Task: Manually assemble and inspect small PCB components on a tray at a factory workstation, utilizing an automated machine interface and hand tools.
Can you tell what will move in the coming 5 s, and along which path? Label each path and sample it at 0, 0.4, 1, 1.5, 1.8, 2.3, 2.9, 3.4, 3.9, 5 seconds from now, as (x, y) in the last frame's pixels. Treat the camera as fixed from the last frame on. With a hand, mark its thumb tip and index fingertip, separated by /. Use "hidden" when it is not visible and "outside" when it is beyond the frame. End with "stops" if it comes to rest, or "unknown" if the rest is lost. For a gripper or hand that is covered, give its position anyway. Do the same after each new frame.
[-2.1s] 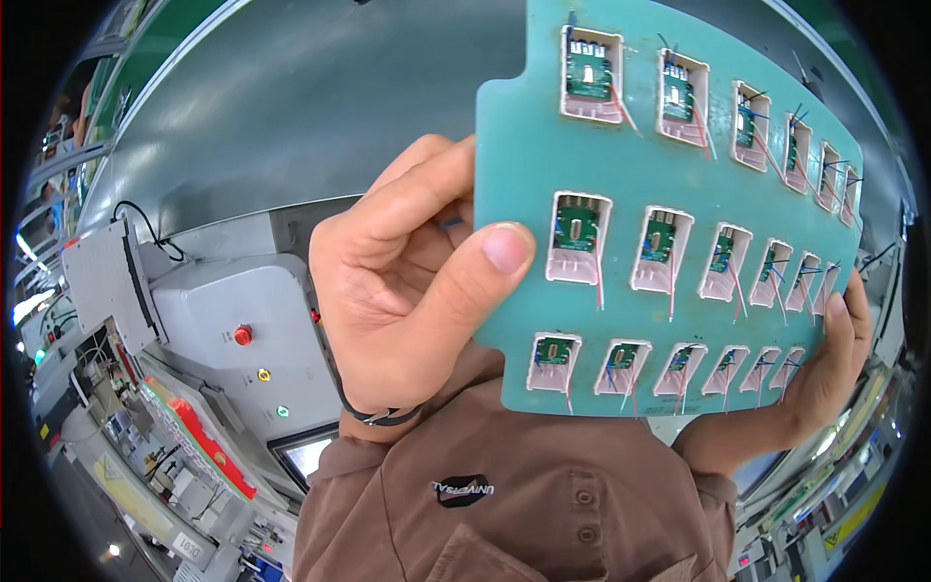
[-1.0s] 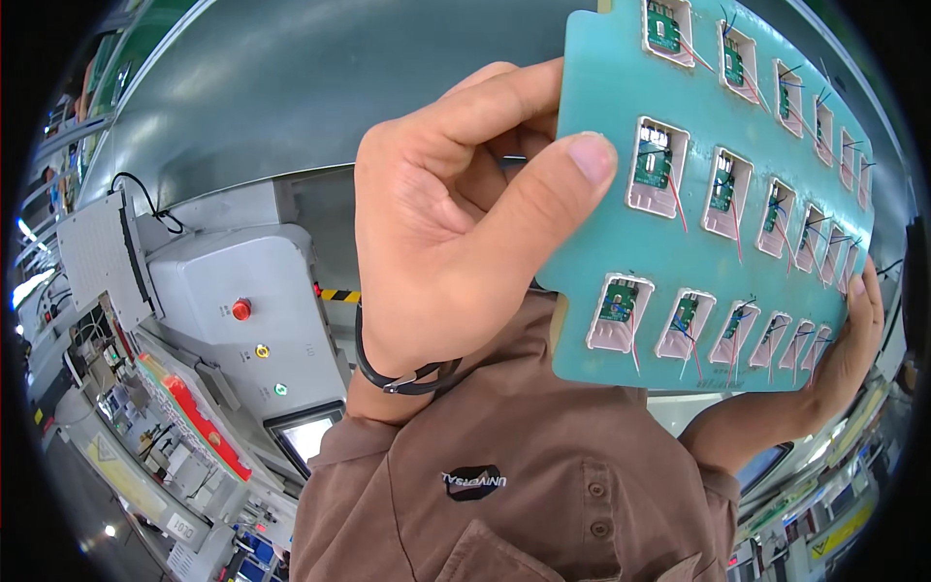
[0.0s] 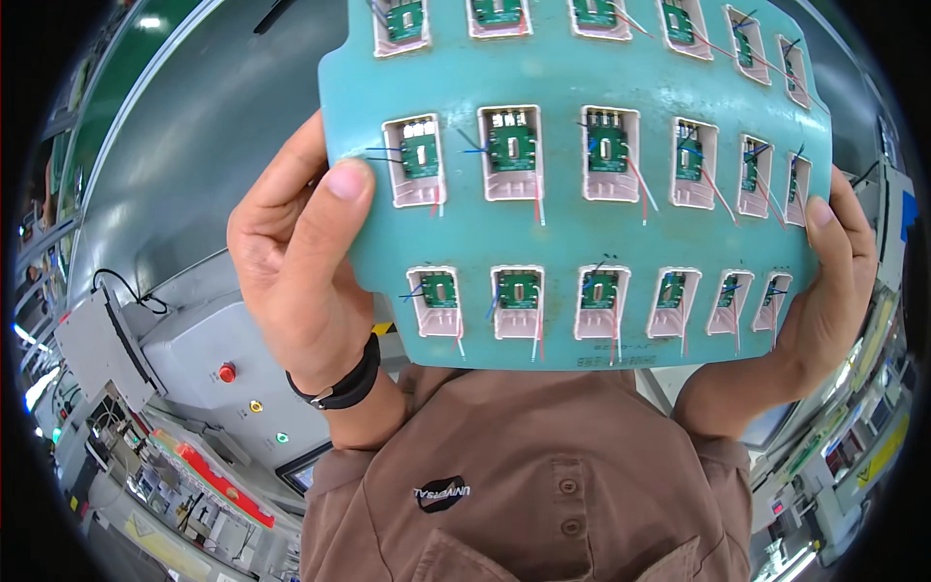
teal PCB tray with yellow base: (582, 160) (609, 165) (616, 150) (612, 146) (620, 143) (614, 67) outside outside outside outside
green PCB tray with red base: (211, 480) (211, 480) (211, 480) (211, 480) (211, 480) (211, 480) (211, 480) (211, 480) (211, 480) (194, 506)
left hand: (333, 175)/(350, 99) (322, 178)/(338, 105) (303, 172)/(314, 106) (312, 191)/(317, 106) (311, 193)/(316, 104) (338, 83)/(334, 4) outside outside (193, 511)/(175, 487) (238, 546)/(227, 539)
right hand: (816, 202)/(793, 154) (813, 204)/(793, 156) (802, 212)/(788, 146) (821, 231)/(814, 171) (828, 245)/(820, 173) (797, 135)/(779, 90) outside unknown

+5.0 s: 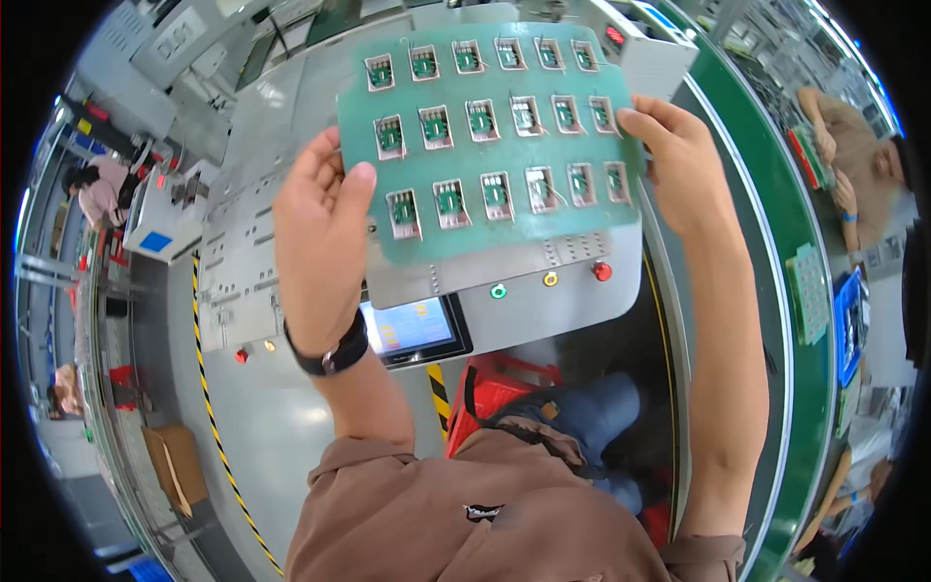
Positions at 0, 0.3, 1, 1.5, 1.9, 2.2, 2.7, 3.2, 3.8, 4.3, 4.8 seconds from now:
green PCB tray with red base: (487, 138) (715, 317) (752, 414) (717, 382) (707, 397) (703, 396) (704, 397) (712, 393) (714, 392) (716, 397) (708, 395)
left hand: (370, 170)/(360, 137) (627, 308)/(626, 238) (738, 362)/(743, 346) (711, 323)/(723, 309) (698, 327)/(717, 313) (694, 326)/(716, 311) (697, 333)/(712, 319) (695, 328)/(706, 308) (700, 330)/(702, 309) (693, 331)/(704, 317) (691, 329)/(698, 319)
right hand: (629, 121)/(615, 117) (780, 371)/(786, 346) (743, 482)/(749, 476) (722, 475)/(730, 472) (713, 489)/(720, 488) (710, 492)/(717, 491) (711, 500)/(718, 497) (720, 493)/(723, 495) (724, 492)/(726, 495) (723, 492)/(724, 495) (722, 508)/(732, 499)

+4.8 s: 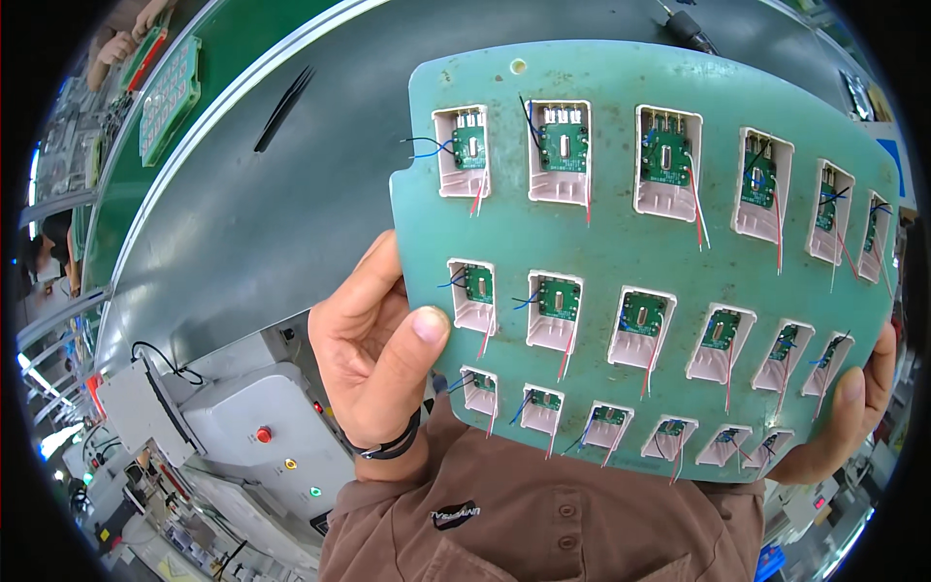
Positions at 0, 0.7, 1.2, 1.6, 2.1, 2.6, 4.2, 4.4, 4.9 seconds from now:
green PCB tray with red base: (640, 276) (678, 279) (697, 299) (703, 300) (694, 309) (668, 327) (616, 328) (626, 322) (627, 320)
left hand: (431, 319)/(433, 223) (434, 325)/(434, 220) (434, 330)/(426, 223) (430, 332)/(424, 225) (418, 345)/(413, 236) (403, 360)/(400, 250) (383, 433)/(384, 284) (414, 413)/(399, 304) (392, 440)/(394, 300)
right hand: (854, 384)/(861, 300) (851, 388)/(851, 316) (848, 394)/(856, 330) (844, 392)/(861, 325) (842, 373)/(854, 305) (849, 359)/(844, 287) (843, 314)/(825, 265) (837, 303)/(823, 261) (837, 298)/(821, 251)

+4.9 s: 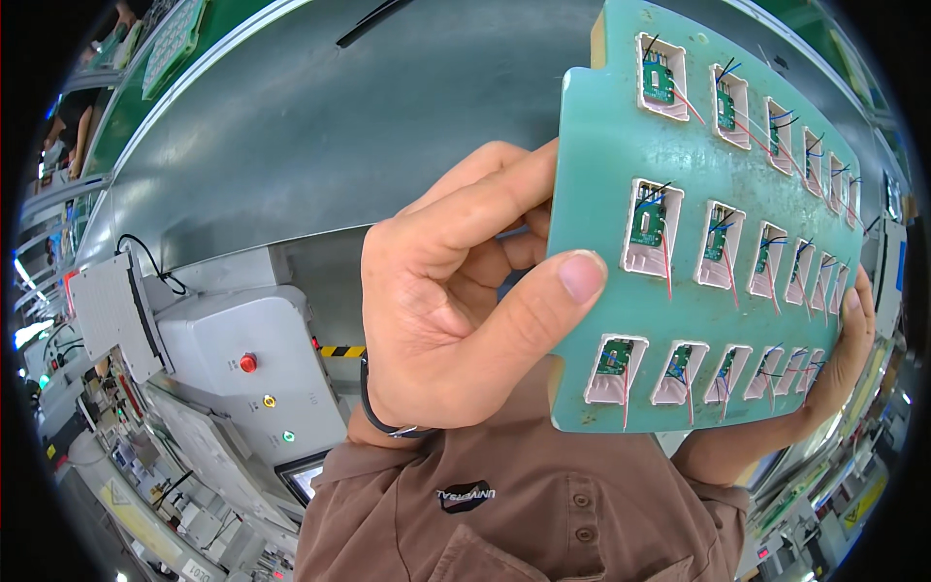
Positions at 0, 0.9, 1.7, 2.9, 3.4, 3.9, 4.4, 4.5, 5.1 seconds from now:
green PCB tray with red base: (724, 244) (717, 241) (711, 239) (711, 246) (755, 283) (802, 296) (816, 287) (824, 275) outside
left hand: (593, 274)/(584, 149) (556, 242)/(560, 137) (536, 214)/(565, 144) unknown
right hand: (851, 287)/(840, 253) (868, 329)/(854, 285) (862, 361)/(854, 323) (876, 334)/(872, 283) (886, 338)/(865, 284) (883, 340)/(869, 291) (875, 324)/(866, 283) (876, 319)/(869, 279) outside

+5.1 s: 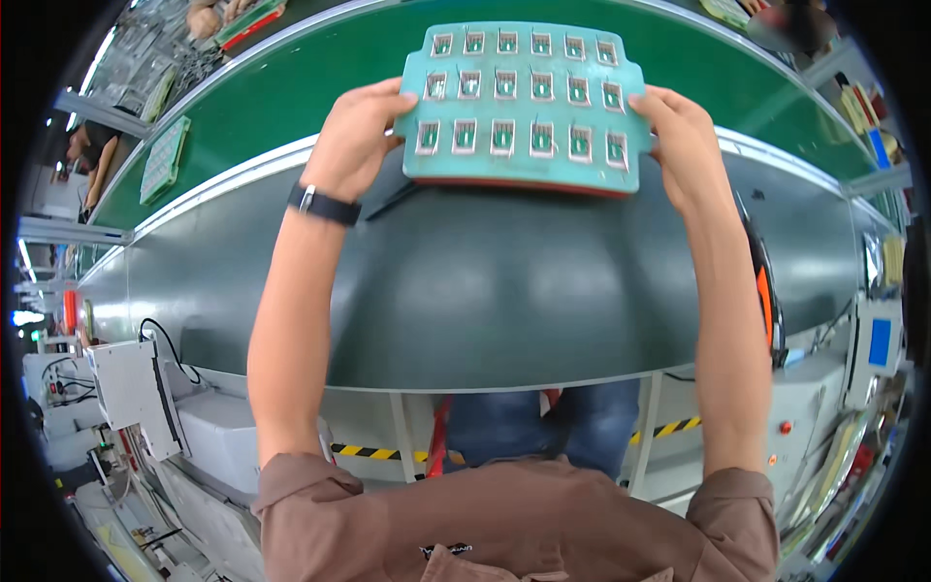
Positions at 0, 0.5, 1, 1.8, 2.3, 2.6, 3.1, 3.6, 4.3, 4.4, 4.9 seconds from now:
green PCB tray with red base: (524, 105) (458, 20) (704, 359) stops
left hand: (412, 96)/(426, 84) (400, 41)/(402, 42) (516, 85)/(530, 66) (606, 237)/(623, 225) (606, 239)/(621, 227) (602, 239)/(618, 229) (603, 244)/(618, 236) unknown
right hand: (635, 98)/(626, 96) (536, 23)/(540, 28) (585, 267)/(590, 249) (700, 491)/(716, 480) (686, 573)/(702, 575) (686, 570)/(704, 569) (629, 490)/(646, 478) (640, 492)/(655, 485) stops

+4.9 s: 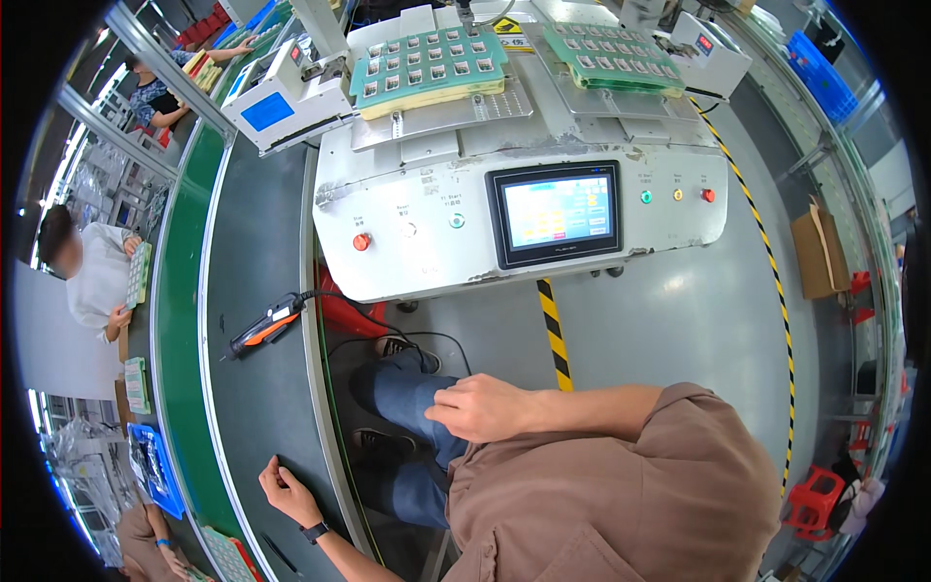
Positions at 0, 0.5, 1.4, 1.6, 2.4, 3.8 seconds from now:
teal PCB tray with yellow base: (429, 67) (429, 67) (429, 67) (429, 67) (381, 124) (455, 477)
left hand: (279, 471)/(274, 459) (277, 474)/(273, 463) (287, 246)/(287, 224) (328, 139)/(333, 135) (288, 188)/(286, 162) (466, 566)/(432, 563)
right hand: (452, 421)/(436, 414) (443, 426)/(437, 420) (550, 133)/(551, 110) (540, 74)/(540, 69) (491, 75)/(484, 71) (514, 394)/(481, 358)

